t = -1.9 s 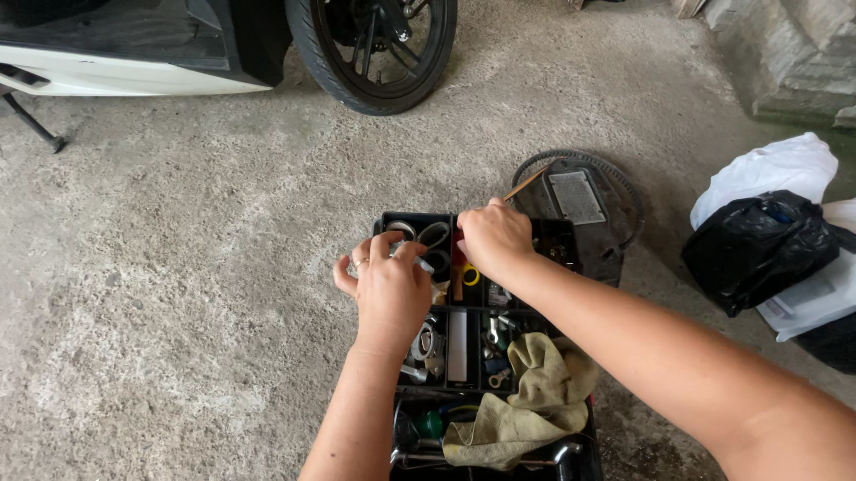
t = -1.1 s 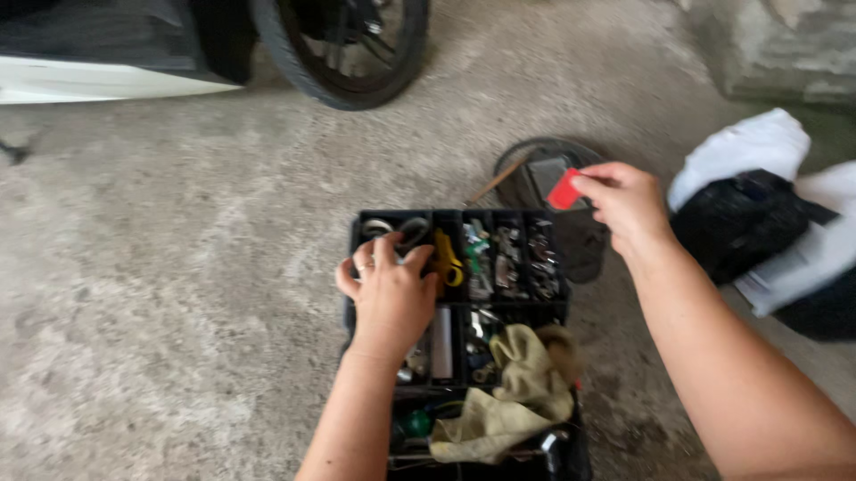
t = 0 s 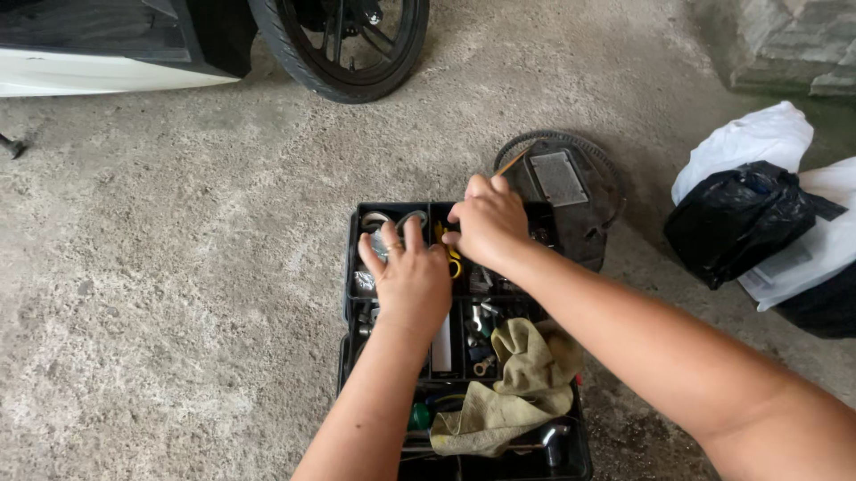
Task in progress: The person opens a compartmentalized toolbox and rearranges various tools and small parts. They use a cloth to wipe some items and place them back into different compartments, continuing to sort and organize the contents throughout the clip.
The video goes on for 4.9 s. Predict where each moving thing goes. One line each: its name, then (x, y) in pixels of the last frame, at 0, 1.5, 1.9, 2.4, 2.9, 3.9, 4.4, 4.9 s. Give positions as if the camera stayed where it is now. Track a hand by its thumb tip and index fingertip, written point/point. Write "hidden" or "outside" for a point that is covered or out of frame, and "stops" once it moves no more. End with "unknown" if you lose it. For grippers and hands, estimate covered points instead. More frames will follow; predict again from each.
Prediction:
yellow cable stripper: (449, 254) (605, 245) (607, 328) (607, 337) (608, 349) stops
dirty beige cloth: (515, 390) (515, 390) (515, 390) (525, 397) (500, 297) (496, 307) (487, 275) (498, 299)
left hand: (433, 269)/(433, 257) (513, 252)/(506, 236) (500, 290)/(505, 275) (528, 319)/(529, 313) (441, 311)/(423, 290) (435, 304)/(422, 293) stops
right hand: (447, 240)/(453, 225) (589, 255)/(592, 247) (602, 309)/(616, 293) (538, 353)/(546, 340) (484, 197)/(483, 199) (467, 262)/(463, 258) (451, 220)/(460, 219) (468, 279)/(461, 261)

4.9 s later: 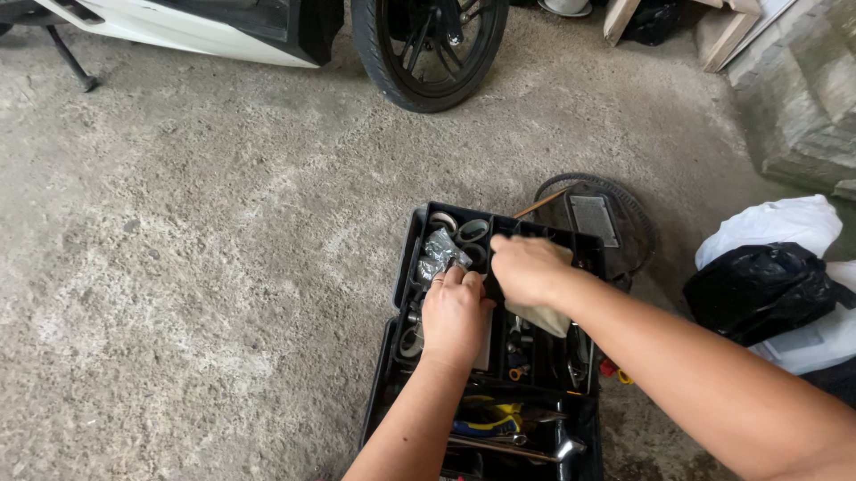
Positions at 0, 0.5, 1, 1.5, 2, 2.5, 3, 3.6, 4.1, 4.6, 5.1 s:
dirty beige cloth: (542, 307) (535, 283) (546, 309) (549, 283) (561, 258) (543, 320) (534, 275) (542, 322) (551, 283) (562, 309) (559, 317)
right hand: (516, 285)/(511, 267) (514, 227)/(513, 230) (502, 276)/(502, 281) (513, 231)/(520, 228) (501, 244)/(506, 242) (514, 278)/(516, 272) (516, 225)/(518, 221) (501, 298)/(496, 298) (519, 223)/(514, 225) (519, 253)/(518, 249) (513, 275)/(507, 278)

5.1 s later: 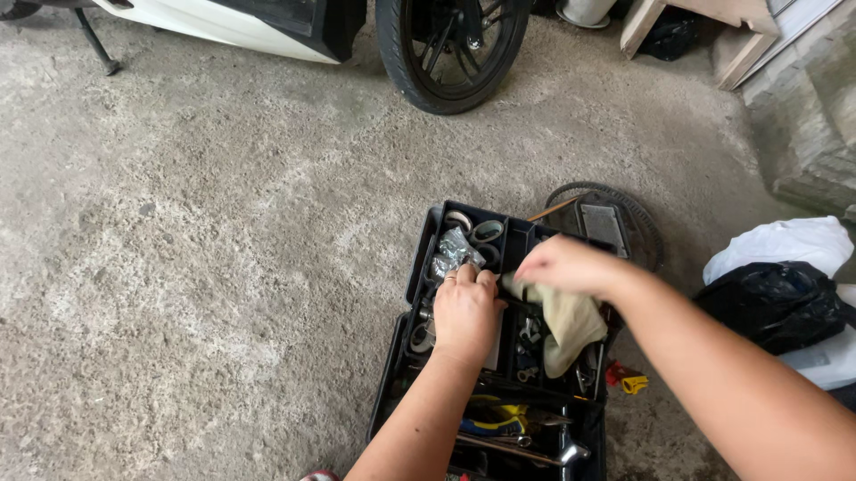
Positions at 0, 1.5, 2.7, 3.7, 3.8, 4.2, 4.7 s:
dirty beige cloth: (567, 322) (525, 295) (527, 300) (526, 296) (529, 306) (536, 328) (521, 292)
right hand: (523, 278)/(516, 281) (511, 239)/(510, 239) (517, 234)/(523, 228) (525, 230)/(524, 224) (515, 234)/(515, 231) (518, 287)/(509, 276) (519, 236)/(520, 222)

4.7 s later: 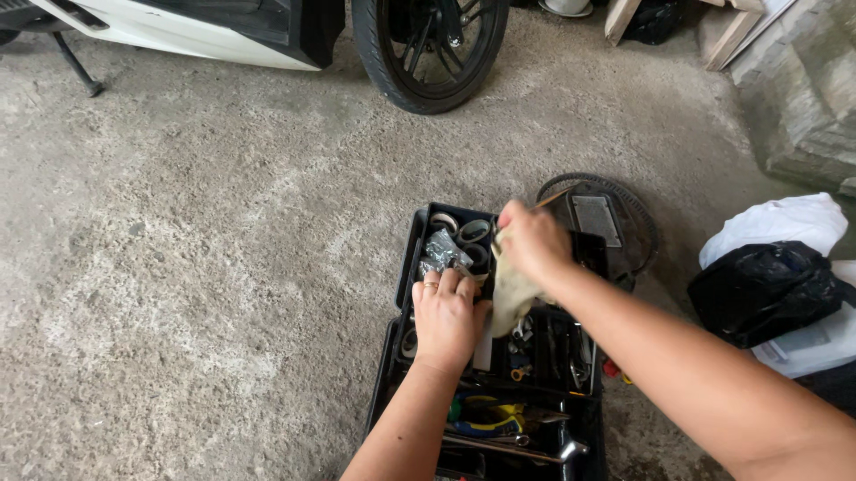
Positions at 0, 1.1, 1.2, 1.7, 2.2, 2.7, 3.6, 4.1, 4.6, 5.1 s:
small red plastic piece: (610, 367) (610, 367) (610, 367) (610, 367) (610, 367) (612, 349) (538, 258) (499, 278) stops
yellow cable stripper: (627, 378) (627, 378) (627, 378) (627, 378) (613, 357) hidden hidden (522, 230) (522, 267) (502, 232)
dirty beige cloth: (514, 293) (654, 249) (635, 290) (552, 408) stops
small orange-brown block: hidden (633, 366) hidden hidden hidden hidden hidden (516, 228) (509, 278) (509, 278)
left hand: (485, 304)/(473, 287) (487, 309)/(472, 291) (487, 307)/(471, 292) (518, 307)/(514, 301) (547, 331)/(543, 326) (551, 316)/(549, 312) (473, 256)/(469, 255) (474, 280)/(474, 271) (476, 281)/(474, 269) (496, 292)/(491, 280)
right hand: (507, 237)/(508, 223) (667, 195)/(660, 184) (643, 239)/(633, 230) (588, 303)/(571, 299) (625, 366)/(622, 333) (610, 362)/(601, 357) (536, 253)/(535, 249) (500, 243)/(503, 222) (488, 246)/(503, 244) (500, 213)/(502, 209)

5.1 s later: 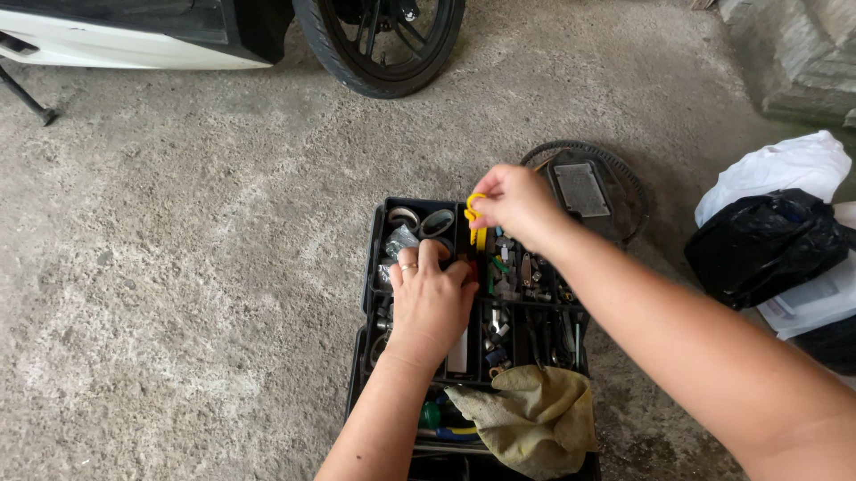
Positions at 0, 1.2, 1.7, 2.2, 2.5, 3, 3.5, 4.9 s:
yellow cable stripper: (476, 220) (481, 243) stops
clear plastic bags of small parts: (400, 246) (400, 246) (400, 246) (400, 246) (400, 246) (400, 246) (422, 266) (450, 217)
left hand: (472, 288)/(465, 276) (465, 271)/(451, 241) (464, 271)/(457, 253) (469, 251)/(468, 234) (421, 204)/(429, 186) (366, 253)/(365, 238) (373, 257)/(374, 245) (382, 239)/(384, 229)
right hand: (471, 200)/(473, 195) (587, 309)/(589, 306) (589, 324)/(587, 321) (644, 288)/(641, 282) (645, 224)/(638, 224) (487, 263)/(485, 253) (448, 277)/(455, 263) (442, 213)/(440, 202)

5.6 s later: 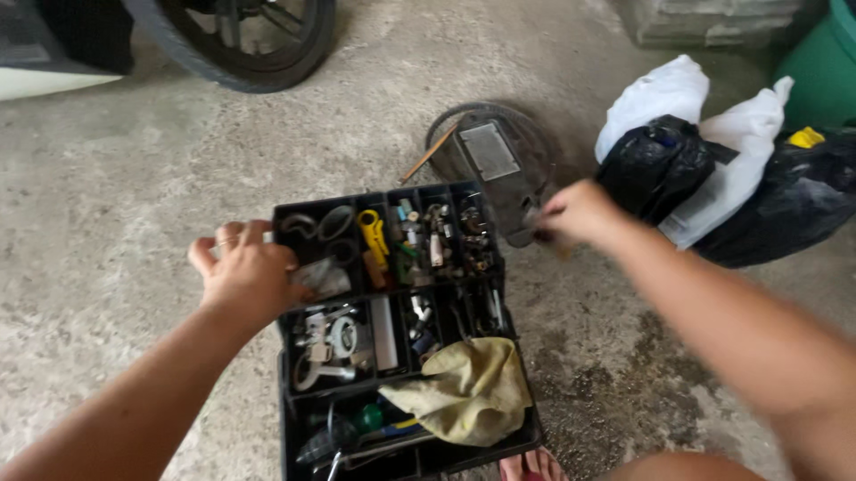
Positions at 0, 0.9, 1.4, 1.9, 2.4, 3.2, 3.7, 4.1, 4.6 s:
clear plastic bags of small parts: (550, 234) (535, 305) stops
flat translucent packet: (321, 279) (312, 256) (322, 241) (318, 259) (314, 248) (457, 266) (525, 274) stops
bunch of small tape rolls: (325, 230) (325, 230) (313, 230) (302, 230) (425, 237) (570, 245) (549, 266) stops
left hand: (309, 298)/(294, 275) (299, 263)/(287, 261) (258, 237)/(243, 211) (261, 259)/(255, 243) (268, 261)/(266, 250) (270, 278)/(268, 264) (293, 291)/(290, 275) (280, 289)/(280, 279) (272, 292)/(269, 282)
right hand: (536, 224)/(544, 219) (420, 222)/(406, 189) (330, 233)/(325, 221) (328, 260)/(328, 242) (323, 249)/(322, 229) (553, 239)/(558, 237) (551, 258)/(546, 246) (513, 341)/(532, 316) (563, 387)/(554, 375)

